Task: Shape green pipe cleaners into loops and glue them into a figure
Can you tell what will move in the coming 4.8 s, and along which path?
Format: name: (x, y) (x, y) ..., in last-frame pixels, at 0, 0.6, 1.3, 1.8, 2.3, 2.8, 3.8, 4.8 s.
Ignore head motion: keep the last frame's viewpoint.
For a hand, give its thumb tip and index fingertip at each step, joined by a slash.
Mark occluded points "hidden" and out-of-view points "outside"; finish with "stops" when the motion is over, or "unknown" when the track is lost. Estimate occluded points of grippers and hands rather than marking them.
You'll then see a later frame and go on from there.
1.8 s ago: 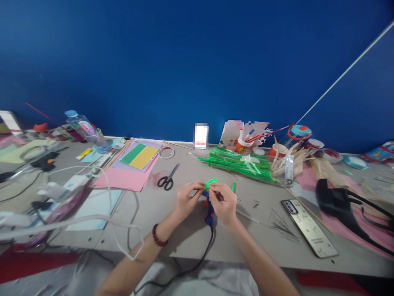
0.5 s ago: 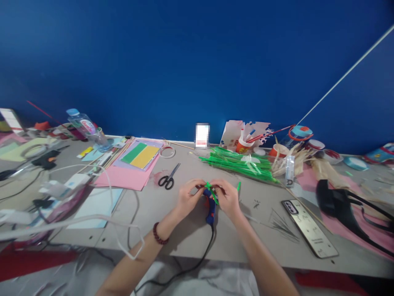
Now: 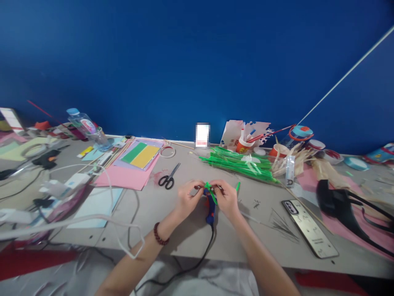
green pipe cleaner figure: (207, 187) (207, 184) (186, 174) (186, 172) (184, 173) (198, 180) (206, 184) (200, 180)
blue hot glue gun: (211, 206) (211, 206) (211, 206) (212, 199) (217, 198) (216, 203) stops
left hand: (202, 188)/(205, 189) (205, 186)/(206, 184) (189, 171)/(192, 172) (189, 170)/(193, 173) (188, 170)/(191, 172) (200, 181)/(203, 183) (205, 189)/(209, 189) (199, 182)/(202, 187)
right hand: (215, 186)/(209, 186) (218, 185)/(217, 180) (230, 191)/(228, 193) (206, 210)/(215, 226) (216, 206)/(218, 220) (215, 188)/(214, 186) (213, 182)/(208, 178) (217, 183)/(212, 180)

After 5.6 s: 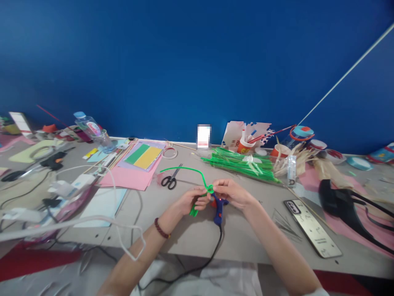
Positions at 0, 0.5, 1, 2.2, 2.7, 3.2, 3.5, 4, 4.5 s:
green pipe cleaner figure: (209, 190) (208, 188) (208, 189) (197, 177) (195, 174) (198, 175) (202, 179) stops
blue hot glue gun: (219, 202) (219, 202) (219, 202) (219, 200) (237, 191) (233, 187) (228, 190) (224, 191) (224, 192)
left hand: (208, 192)/(207, 199) (207, 190)/(205, 197) (208, 193)/(205, 198) (199, 177)/(202, 178) (195, 175)/(197, 178) (198, 177)/(198, 180) (202, 180)/(202, 184) stops
right hand: (213, 188)/(215, 193) (214, 181)/(216, 189) (211, 187)/(214, 193) (215, 204)/(227, 219) (230, 200)/(230, 202) (227, 200)/(226, 198) (220, 202)/(221, 203) (217, 203)/(218, 203) (217, 203)/(218, 205)

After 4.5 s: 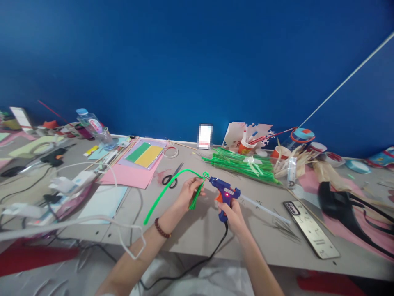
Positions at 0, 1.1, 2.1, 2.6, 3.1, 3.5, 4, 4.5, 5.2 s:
green pipe cleaner figure: (204, 178) (203, 178) (202, 177) (197, 174) (196, 172) (197, 173) (198, 172) (201, 173) (204, 176)
blue hot glue gun: (225, 192) (224, 193) (223, 196) (231, 194) (232, 194) (221, 193) (215, 194) stops
left hand: (204, 180)/(203, 183) (202, 179)/(200, 183) (202, 178)/(201, 183) (197, 175)/(197, 178) (196, 175)/(195, 177) (196, 175)/(197, 179) (198, 175)/(196, 178) (196, 178)/(200, 174) (199, 181)/(202, 176)
right hand: (218, 202)/(219, 205) (217, 203)/(217, 208) (219, 206)/(218, 204) (228, 204)/(223, 202) (226, 213)/(223, 202) (222, 208)/(219, 202) (219, 205)/(216, 201) (214, 177)/(209, 185) (202, 181)/(205, 186)

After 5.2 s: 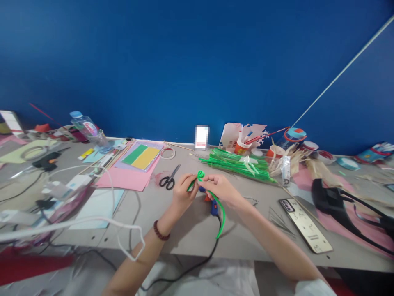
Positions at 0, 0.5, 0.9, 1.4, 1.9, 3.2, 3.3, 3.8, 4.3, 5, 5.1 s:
right hand: (199, 182)/(201, 187) (203, 183)/(198, 185) (206, 180)/(202, 182) (208, 178)/(205, 179) (208, 179)/(204, 180) (208, 181)/(205, 182) stops

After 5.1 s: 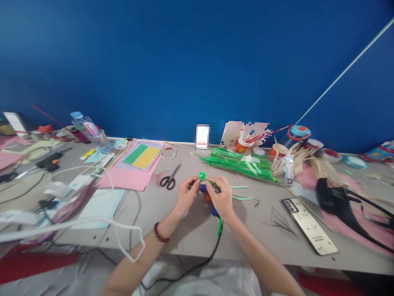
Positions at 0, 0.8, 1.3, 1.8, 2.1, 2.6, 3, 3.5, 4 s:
left hand: (202, 181)/(202, 183) (203, 186)/(206, 186) (203, 187)/(205, 188) (202, 187)/(205, 188) (203, 189)/(206, 190) (200, 184)/(202, 186) (199, 182)/(201, 184) stops
right hand: (208, 183)/(205, 182) (211, 181)/(205, 178) (210, 182)/(206, 180) (211, 183)/(205, 179) (212, 184)/(207, 181) (209, 181)/(209, 174) (206, 183)/(205, 183) (206, 182)/(206, 184) (206, 182)/(205, 180)

